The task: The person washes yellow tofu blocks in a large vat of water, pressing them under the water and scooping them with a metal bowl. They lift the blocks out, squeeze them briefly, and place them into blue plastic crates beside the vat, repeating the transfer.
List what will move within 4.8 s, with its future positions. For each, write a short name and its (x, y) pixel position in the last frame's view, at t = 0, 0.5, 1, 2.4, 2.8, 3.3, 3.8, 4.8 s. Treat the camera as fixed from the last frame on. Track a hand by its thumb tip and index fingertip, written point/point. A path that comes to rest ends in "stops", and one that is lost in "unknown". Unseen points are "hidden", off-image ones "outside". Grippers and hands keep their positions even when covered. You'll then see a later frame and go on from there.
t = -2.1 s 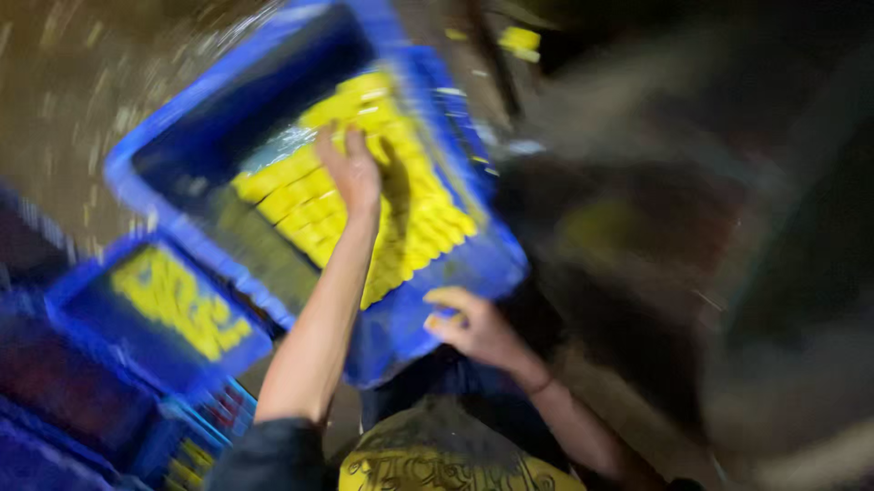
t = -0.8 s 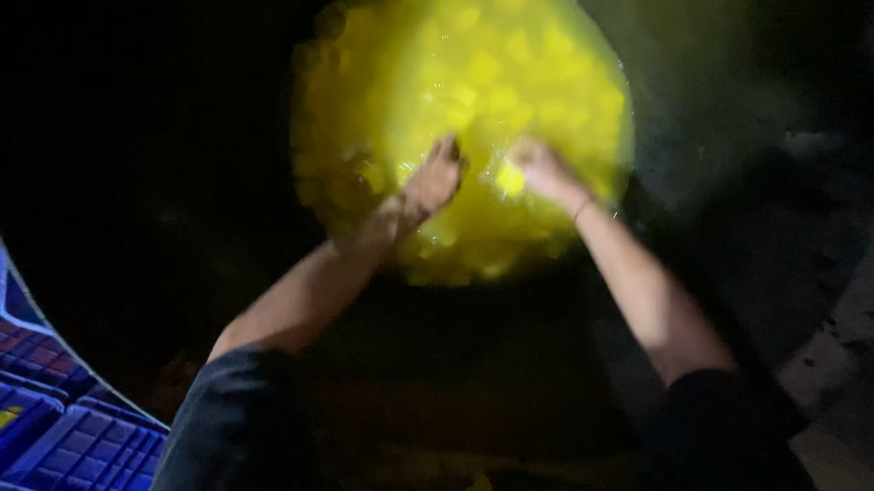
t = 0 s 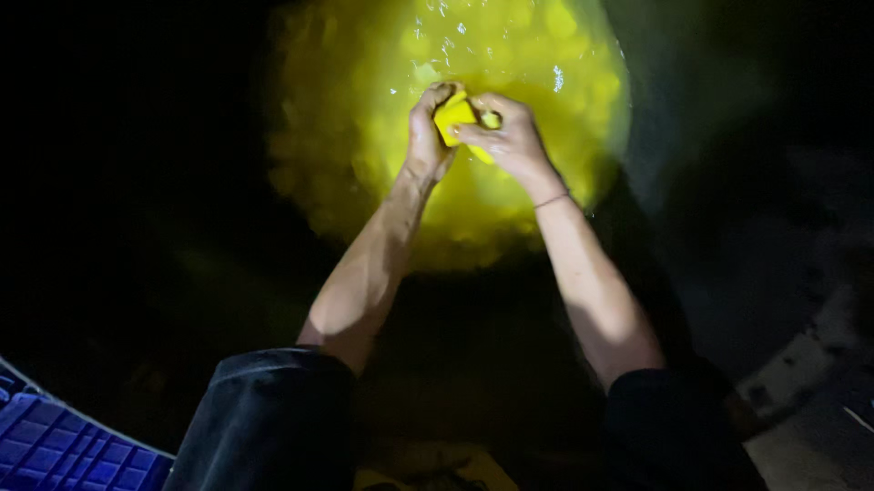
handful of yellow tofu blocks: (460, 123) (436, 63) outside hidden hidden hidden hidden hidden
left hand: (446, 78)/(461, 70) (404, 32)/(435, 1) outside (188, 271)/(211, 249) (244, 319)/(215, 292) (422, 233)/(420, 232) (399, 168)/(407, 159) (426, 78)/(440, 65)
right hand: (461, 124)/(468, 106) (482, 140)/(489, 97) (374, 245)/(353, 207) (105, 216)/(109, 185) (275, 455)/(279, 405) (441, 228)/(441, 217) (460, 118)/(463, 95) (443, 122)/(454, 103)

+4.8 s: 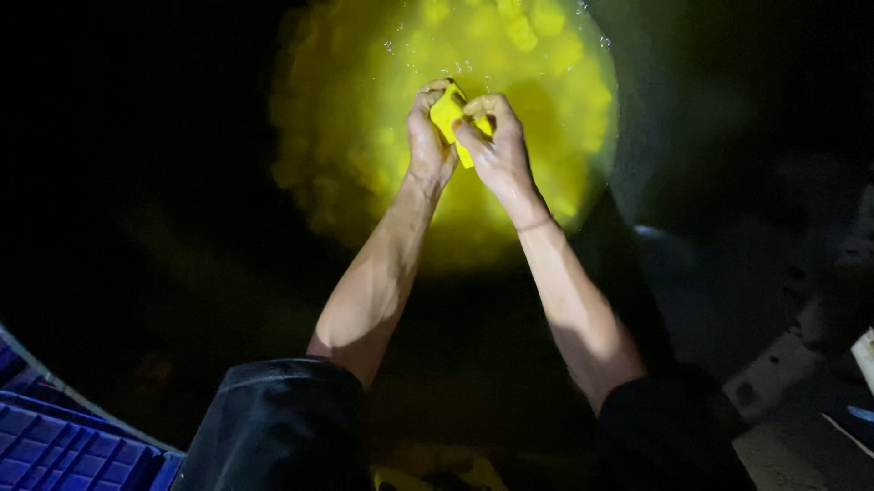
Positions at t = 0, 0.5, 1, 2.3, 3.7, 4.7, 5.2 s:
handful of yellow tofu blocks: (455, 120) (306, 168) outside hidden hidden hidden hidden
handful of yellow tofu blocks: hidden hidden hidden hidden hidden (465, 119) (426, 77)
right hand: (455, 126)/(466, 108) (459, 168)/(469, 147) (342, 291)/(306, 243) (78, 183)/(61, 130) (517, 179)/(508, 167) (469, 118)/(475, 99) (449, 134)/(471, 113)

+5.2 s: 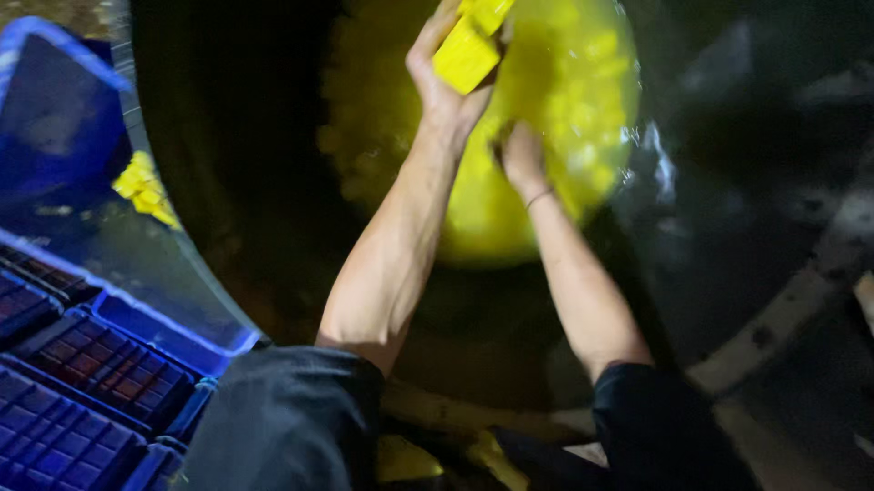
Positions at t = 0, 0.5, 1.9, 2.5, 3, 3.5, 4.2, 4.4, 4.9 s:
brass-colored metal bowl: hidden hidden hidden (637, 289) (612, 272) (618, 277) (436, 335) (356, 287) (277, 167)
right hand: (481, 116)/(501, 103) (379, 183)/(366, 157) (147, 193)/(148, 173) (615, 320)/(636, 326) (631, 283)/(645, 293) (610, 312)/(606, 305) (455, 387)/(447, 374) (394, 331)/(390, 315) (321, 192)/(316, 168)

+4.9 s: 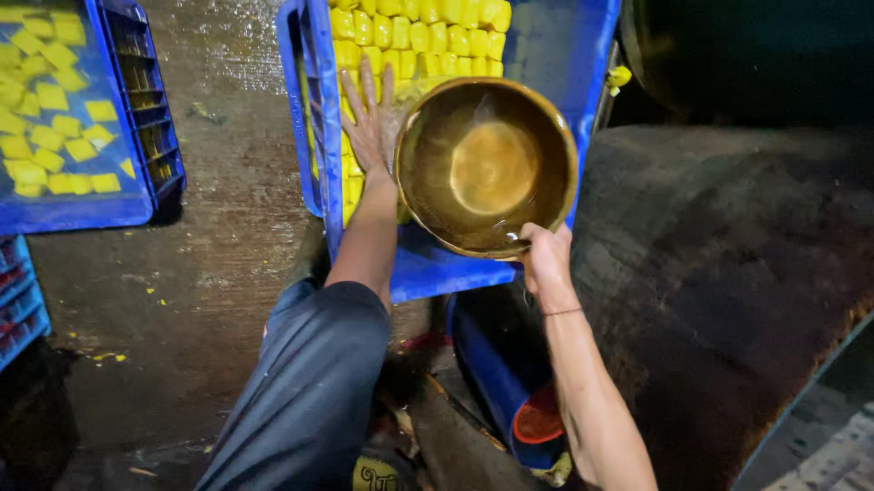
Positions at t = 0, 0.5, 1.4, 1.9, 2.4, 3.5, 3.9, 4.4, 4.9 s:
brass-colored metal bowl: (486, 166) (480, 151) (708, 303) (621, 259) (629, 236) (720, 273) (636, 250) (615, 241) (752, 252)
left hand: (412, 93)/(385, 49) (400, 113)/(388, 61) unknown
right hand: (521, 228)/(523, 203) (499, 223)/(547, 168) (700, 320)/(755, 312) (628, 278)/(661, 245) (658, 253)/(667, 229) (702, 286)/(786, 253) (639, 269)/(679, 232) (644, 260)/(663, 227) (785, 300)/(771, 284)

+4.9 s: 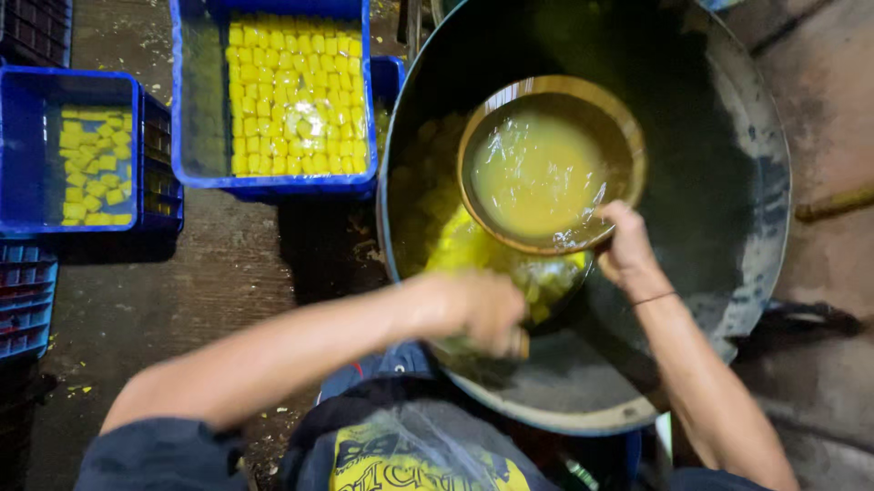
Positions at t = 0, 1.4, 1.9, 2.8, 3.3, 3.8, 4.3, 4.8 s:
brass-colored metal bowl: (550, 165) (537, 212) (537, 214) (157, 267) (568, 206) (531, 220) (528, 221) (565, 197)
left hand: (515, 340)/(511, 314) (483, 231)/(478, 200) (470, 228)/(475, 213) (484, 430)/(476, 384) (495, 256)/(488, 240) (469, 220)/(487, 192) (475, 230)/(485, 195) (533, 239)/(527, 244)
right hand: (600, 205)/(589, 198) (535, 227)/(582, 205) (555, 233)/(586, 211) (318, 360)/(382, 276) (556, 218)/(620, 185) (536, 226)/(579, 209) (553, 225)/(579, 213) (612, 216)/(606, 206)

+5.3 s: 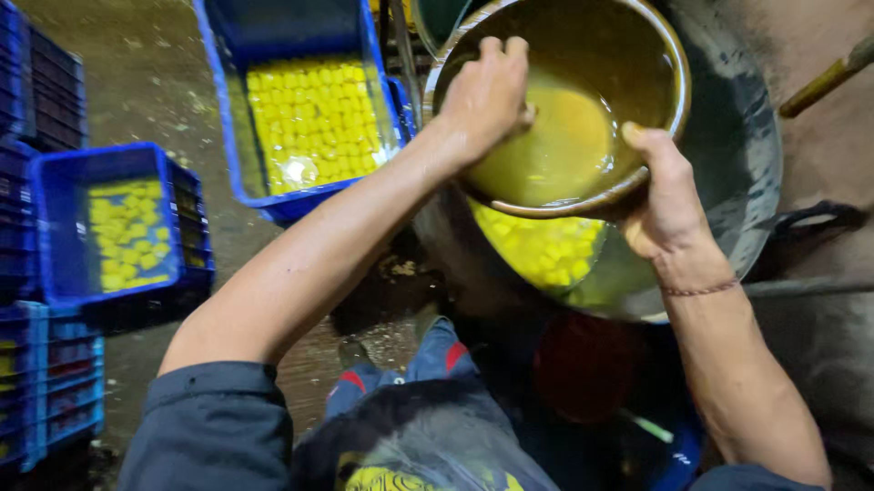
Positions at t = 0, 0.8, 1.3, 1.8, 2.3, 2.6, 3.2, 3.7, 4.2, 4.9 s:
brass-colored metal bowl: (557, 104) (708, 429) hidden hidden hidden hidden hidden hidden hidden hidden
handful of yellow tofu blocks: hidden hidden hidden hidden (478, 236) (496, 211) (523, 192) (496, 124) (453, 15) (363, 108)
left hand: (521, 114)/(508, 62) (200, 158)/(187, 122) (524, 190)/(552, 185) (461, 258)/(464, 259) (488, 237)/(491, 244) (502, 201)/(507, 207) (518, 170)/(532, 174) unknown
right hand: (633, 135)/(595, 123) (685, 483)/(724, 490) (576, 221)/(576, 203) (510, 246)/(505, 236) (520, 202)/(523, 191) (526, 211)/(535, 204) (534, 198)/(538, 197) (504, 222)/(506, 221) (514, 172)/(509, 165) (347, 105)/(352, 38)

